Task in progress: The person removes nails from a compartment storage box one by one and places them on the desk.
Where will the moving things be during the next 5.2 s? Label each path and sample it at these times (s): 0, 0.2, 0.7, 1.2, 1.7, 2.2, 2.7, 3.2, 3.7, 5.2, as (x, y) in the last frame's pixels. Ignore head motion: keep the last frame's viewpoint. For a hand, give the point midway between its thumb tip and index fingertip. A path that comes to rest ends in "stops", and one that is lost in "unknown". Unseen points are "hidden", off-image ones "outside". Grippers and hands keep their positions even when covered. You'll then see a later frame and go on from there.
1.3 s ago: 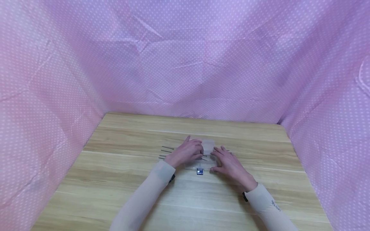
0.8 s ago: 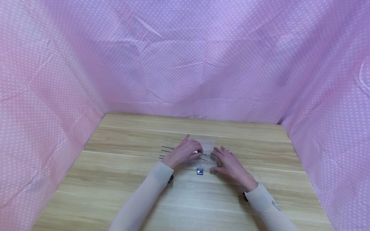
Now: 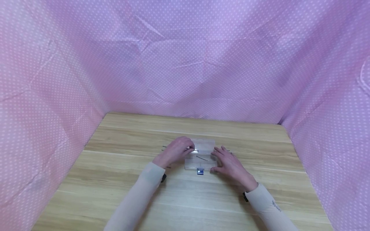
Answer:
dark metal nail: (193, 150) (190, 149) (182, 148) (176, 146) (172, 145) stops
left hand: (193, 151) (189, 150) (181, 148) (175, 147) (170, 146) (169, 146) (169, 146) (169, 146) (169, 147) (200, 159)

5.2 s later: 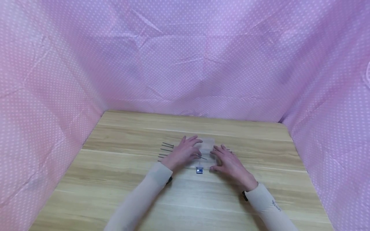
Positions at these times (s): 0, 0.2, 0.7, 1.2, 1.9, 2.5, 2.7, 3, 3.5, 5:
dark metal nail: (202, 157) (202, 157) (201, 158) (201, 158) (200, 157) (201, 154) (200, 153) (199, 152) (196, 151) (176, 152)
left hand: (199, 158) (200, 159) (200, 160) (200, 160) (199, 159) (199, 154) (198, 153) (198, 152) (195, 152) (174, 153)

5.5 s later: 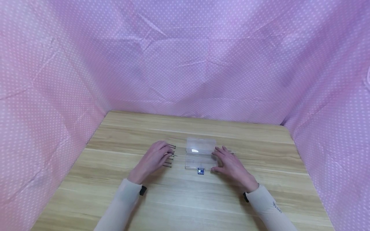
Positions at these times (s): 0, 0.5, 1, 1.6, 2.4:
dark metal nail: (172, 155) (167, 158) (164, 164) (163, 168) hidden
left hand: (170, 155) (165, 160) (161, 166) (162, 171) unknown

